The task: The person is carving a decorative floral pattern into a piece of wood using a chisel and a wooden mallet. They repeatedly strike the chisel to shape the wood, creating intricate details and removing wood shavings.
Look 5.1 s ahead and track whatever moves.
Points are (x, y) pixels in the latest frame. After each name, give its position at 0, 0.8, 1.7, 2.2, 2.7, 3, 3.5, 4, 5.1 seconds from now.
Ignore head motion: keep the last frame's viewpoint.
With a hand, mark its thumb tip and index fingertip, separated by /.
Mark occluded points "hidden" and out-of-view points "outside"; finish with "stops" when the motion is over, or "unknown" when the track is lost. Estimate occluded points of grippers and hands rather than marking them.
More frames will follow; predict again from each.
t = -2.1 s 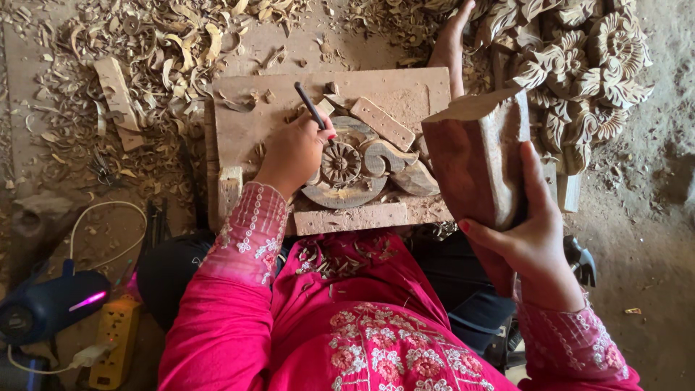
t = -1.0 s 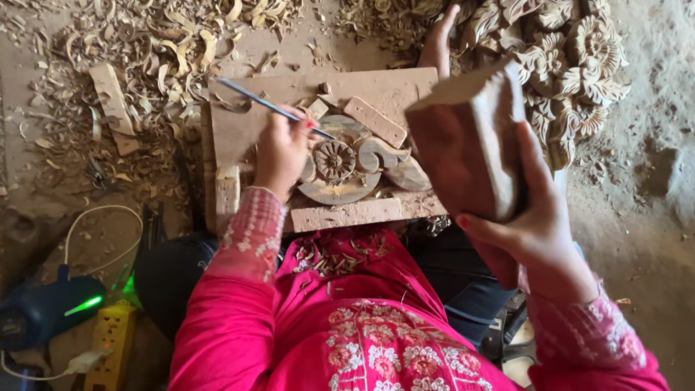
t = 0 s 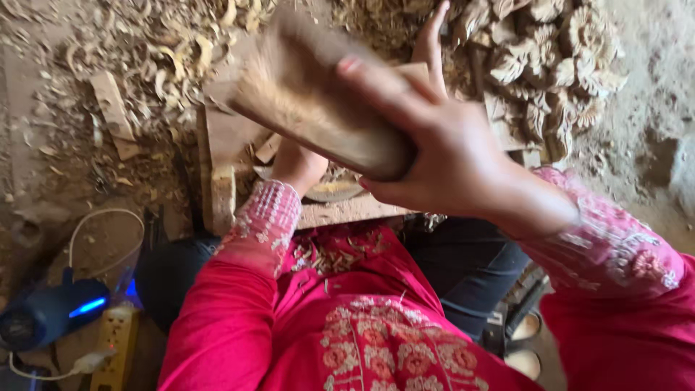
thin metal chisel: (301, 110) (296, 107) (227, 91) (295, 75) (342, 72) (312, 89) (290, 84) (323, 85) (303, 138)
large wooden mallet: (331, 103) (463, 159) (438, 121) (480, 146) (485, 136) (502, 129) (497, 135) (365, 17) (432, 194)
left hand: (328, 124)/(331, 113) (315, 121)/(312, 123) (265, 86)/(264, 90) (318, 92)/(314, 93) (339, 100)/(335, 99) (322, 100)/(318, 101) (315, 104)/(309, 103) (326, 104)/(323, 106) (330, 137)/(321, 135)
right hand: (366, 176)/(349, 54) (457, 223)/(504, 126) (438, 200)/(486, 84) (464, 205)/(523, 117) (467, 195)/(533, 106) (477, 190)/(550, 105) (471, 193)/(542, 107) (395, 44)/outside (429, 238)/(467, 179)

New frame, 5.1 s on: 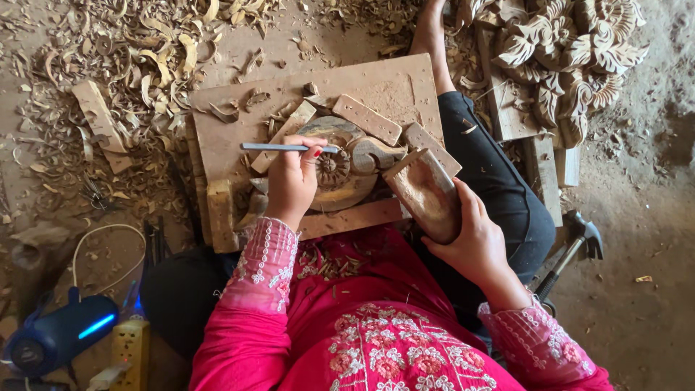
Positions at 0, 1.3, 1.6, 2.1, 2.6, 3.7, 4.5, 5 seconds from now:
thin metal chisel: (290, 148) (318, 114) (308, 96) (293, 122) (313, 131) (325, 129) (275, 106) (307, 121)
large wooden mallet: (426, 195) (390, 75) (414, 187) (416, 188) (430, 162) (458, 129) (408, 128) (461, 112)
left hand: (317, 144)/(309, 143) (328, 131)/(331, 124) (315, 103)/(317, 105) (318, 128)/(308, 125) (331, 135)/(326, 135) (331, 135)/(331, 134) (300, 104)/(298, 106) (329, 128)/(324, 129)
right hand: (425, 240)/(461, 178) (406, 137)/(443, 53) (420, 230)/(446, 163) (419, 232)/(448, 167) (425, 212)/(461, 142) (452, 195)/(514, 105) (416, 206)/(445, 92) (458, 211)/(558, 68)

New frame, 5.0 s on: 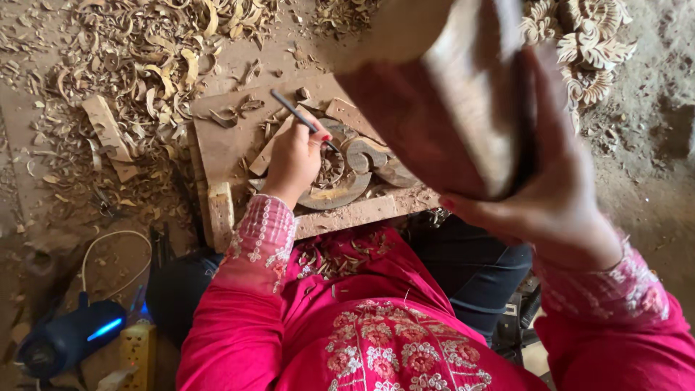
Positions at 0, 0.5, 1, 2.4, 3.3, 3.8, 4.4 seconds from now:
thin metal chisel: (303, 119) (254, 123) (295, 131) (283, 133) (314, 137) (297, 182) (300, 170)
large wooden mallet: (445, 98) (389, 91) (427, 181) (418, 181) (355, 75) (426, 100) (439, 104)
left hand: (325, 126)/(320, 127) (286, 110)/(290, 111) (315, 135)/(308, 129) (316, 142)/(308, 139) (337, 146)/(330, 145) (334, 177)/(332, 178) (330, 157)/(323, 160)
right hand: (448, 197)/(537, 48) (401, 163)/(440, 64) (434, 228)/(460, 157) (424, 228)/(448, 160) (382, 130)/(412, 43) (430, 165)/(483, 76) (444, 167)/(508, 78)

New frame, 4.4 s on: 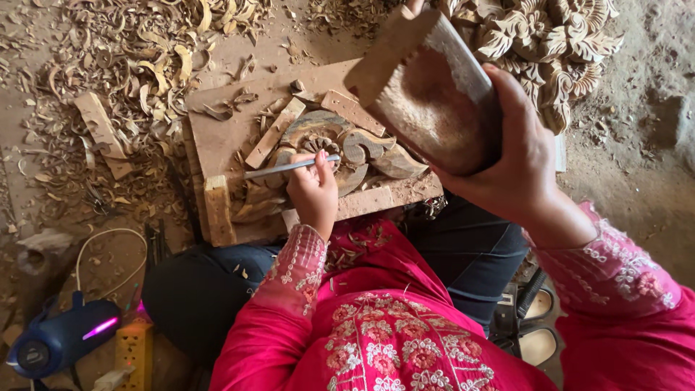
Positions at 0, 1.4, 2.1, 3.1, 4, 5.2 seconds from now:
thin metal chisel: (293, 166) (399, 178) hidden (300, 136) (281, 132) (273, 167)
large wooden mallet: (429, 96) (516, 188) (484, 185) (412, 180) (427, 147) (425, 185)
left hand: (324, 153)/(316, 156) (420, 188)/(411, 184) (360, 155)/(357, 156) (328, 146)/(319, 144) (310, 138)/(311, 141) (308, 156)/(300, 161)
right hand: (436, 159)/(496, 68) (488, 233)/(563, 176) (460, 240)/(527, 171) (414, 227)/(444, 161) (433, 199)/(462, 120) (433, 226)/(458, 160)

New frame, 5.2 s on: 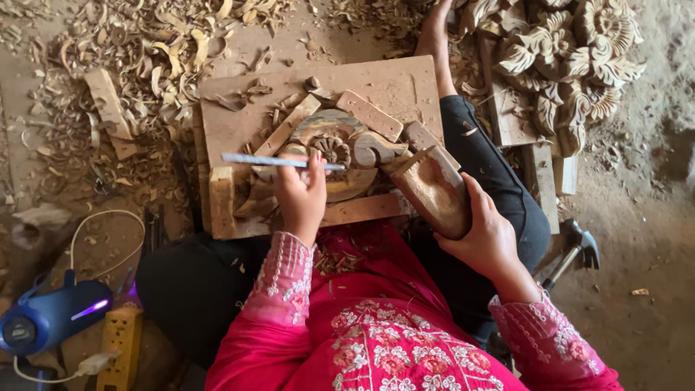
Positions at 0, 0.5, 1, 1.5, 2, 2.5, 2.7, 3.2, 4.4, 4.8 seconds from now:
thin metal chisel: (283, 162) (303, 152) (324, 140) (342, 130) (290, 159) (306, 156) (316, 154) (292, 188) (412, 157) (386, 164)
large wooden mallet: (432, 193) (431, 190) (385, 92) (438, 71) (429, 118) (432, 113) (438, 89) (428, 131) (491, 167) (508, 175)
left hand: (319, 154)/(310, 158) (333, 153)/(322, 158) (345, 151)/(336, 153) (347, 153)/(340, 148) (324, 157)/(321, 157) (333, 159)/(327, 158) (335, 158)/(331, 160) (317, 188)/(316, 189) (424, 152)/(406, 168) (430, 180)/(414, 184)
right hand: (437, 235)/(467, 171) (437, 233)/(468, 168) (428, 137)/(438, 70) (418, 130)/(455, 44) (431, 191)/(497, 101) (428, 186)/(519, 97) (423, 177)/(547, 78) (434, 192)/(480, 115) (485, 216)/(542, 121) (495, 213)/(542, 129)

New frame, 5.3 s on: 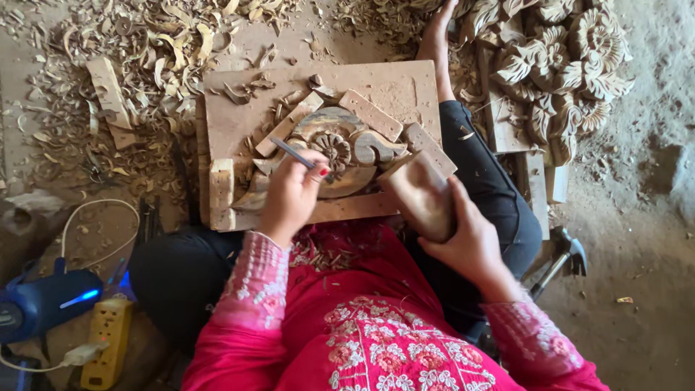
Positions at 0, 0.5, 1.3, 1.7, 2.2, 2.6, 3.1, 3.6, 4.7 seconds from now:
thin metal chisel: (298, 156) (316, 138) (337, 143) (318, 134) (308, 125) (312, 124) (351, 143) hidden hidden
large wooden mallet: (421, 195) (418, 197) (392, 82) (476, 157) (476, 171) (468, 169) (424, 90) (473, 83) (373, 112)
left hand: (330, 167)/(326, 164) (333, 152)/(327, 146) (341, 153)/(339, 154) (334, 146)/(331, 146) (326, 139)/(317, 135) (333, 139)/(322, 138) (352, 149)/(344, 148) (336, 174)/(337, 173) (337, 159)/(336, 160)
right hand: (424, 240)/(459, 175) (418, 243)/(452, 180) (417, 136)/(461, 54) (456, 212)/(525, 139) (459, 220)/(522, 162) (455, 221)/(515, 156) (448, 120)/(463, 82) (448, 161)/(535, 78) (398, 147)/(391, 85)

